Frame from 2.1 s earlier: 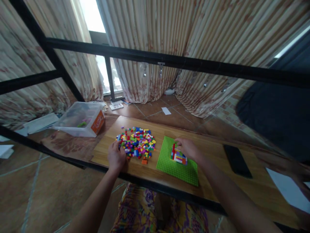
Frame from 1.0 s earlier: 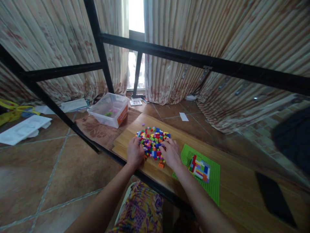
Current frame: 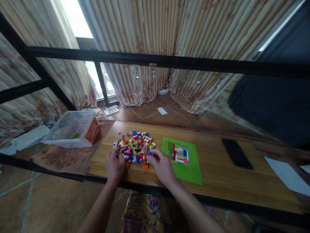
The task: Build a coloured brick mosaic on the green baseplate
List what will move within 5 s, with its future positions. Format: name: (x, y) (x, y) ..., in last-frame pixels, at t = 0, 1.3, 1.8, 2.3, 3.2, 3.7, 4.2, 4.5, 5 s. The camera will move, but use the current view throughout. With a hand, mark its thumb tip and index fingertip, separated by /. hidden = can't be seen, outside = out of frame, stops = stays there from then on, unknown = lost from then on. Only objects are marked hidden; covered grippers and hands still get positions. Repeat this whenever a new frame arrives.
blue brick: (149, 153) (178, 149) (178, 149) hidden hidden hidden (178, 149) stops
right hand: (148, 156)/(147, 155) (180, 151)/(177, 149) (179, 146)/(180, 144) (176, 145)/(176, 146) (181, 145)/(177, 146) (180, 147)/(177, 147) (158, 160)/(155, 159) (152, 163)/(150, 162) (154, 163)/(152, 164)

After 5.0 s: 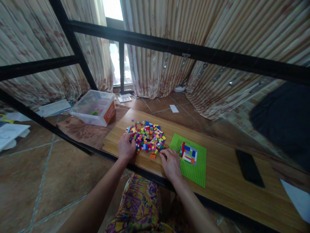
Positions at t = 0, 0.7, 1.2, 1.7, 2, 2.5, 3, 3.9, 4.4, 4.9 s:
small dark brick: hidden hidden hidden hidden hidden hidden hidden (164, 144) (192, 144) (191, 143)
right hand: (161, 154)/(159, 154) (197, 145)/(193, 145) (192, 145)/(188, 145) (191, 145)/(188, 146) (191, 145)/(188, 146) (189, 144)/(188, 145) (189, 145)/(188, 145) (166, 145)/(164, 147) (194, 144)/(189, 142) (192, 144)/(187, 139)

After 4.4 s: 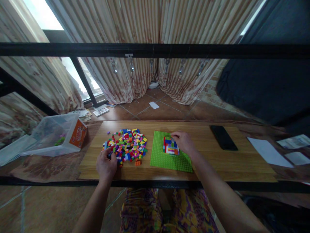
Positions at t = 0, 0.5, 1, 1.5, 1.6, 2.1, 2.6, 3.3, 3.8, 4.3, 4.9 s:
orange brick: (138, 163) (138, 163) (138, 163) (138, 163) (138, 163) (138, 163) (138, 164) (171, 147) (174, 143) (167, 143) (167, 144)
right hand: (173, 136)/(169, 137) (172, 137)/(167, 134) (171, 138)/(168, 134) (171, 137)/(169, 133) (174, 136)/(173, 133) (166, 154)/(171, 140) (139, 167)/(137, 164) (171, 149)/(170, 144) (174, 144)/(174, 141) (168, 144)/(166, 144) (167, 145)/(166, 145)

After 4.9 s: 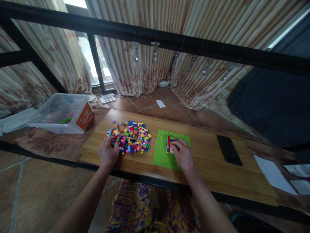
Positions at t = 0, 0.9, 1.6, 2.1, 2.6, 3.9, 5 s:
right hand: (172, 145)/(170, 145) (171, 140)/(175, 138) (161, 144)/(162, 139) (135, 142)/(134, 142) (137, 139)/(136, 142) (183, 142)/(182, 137) (178, 137)/(175, 138)

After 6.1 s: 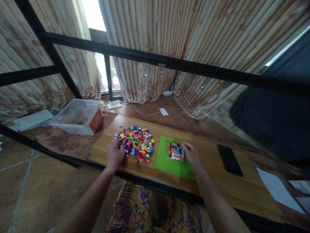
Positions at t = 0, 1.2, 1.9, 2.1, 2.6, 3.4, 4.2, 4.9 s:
small magenta brick: hidden hidden (151, 165) (157, 171) (152, 168) (149, 163) (150, 162) (155, 164)
left hand: (122, 145)/(123, 141) (123, 144)/(123, 140) (153, 167)/(155, 169) (160, 172)/(160, 178) (154, 169)/(152, 173) (151, 165)/(150, 166) (151, 164)/(151, 165) (156, 165)/(155, 165)
right hand: (182, 144)/(180, 144) (132, 148)/(131, 143) (154, 167)/(151, 165) (159, 172)/(157, 173) (186, 154)/(184, 152) (182, 147)/(180, 146) (180, 144)/(178, 145) (180, 152)/(175, 150)

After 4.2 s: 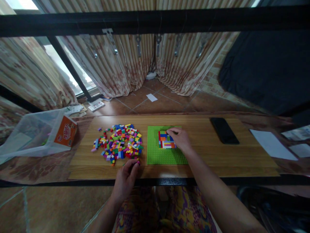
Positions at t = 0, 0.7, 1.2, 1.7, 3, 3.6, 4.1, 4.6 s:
small magenta brick: (138, 162) (140, 165) (144, 172) (129, 169) hidden hidden hidden hidden
left hand: (139, 165)/(140, 164) (141, 167)/(143, 165) (148, 176)/(149, 176) (128, 172)/(131, 173) (123, 165)/(121, 160) (126, 163)/(127, 160) (135, 170)/(133, 164) (125, 164)/(124, 159)
right hand: (168, 131)/(166, 132) (166, 143)/(162, 141) (147, 172)/(146, 171) (132, 169)/(129, 167) (152, 153)/(152, 151) (140, 156)/(135, 156) (133, 148)/(132, 148) (135, 151)/(133, 152)

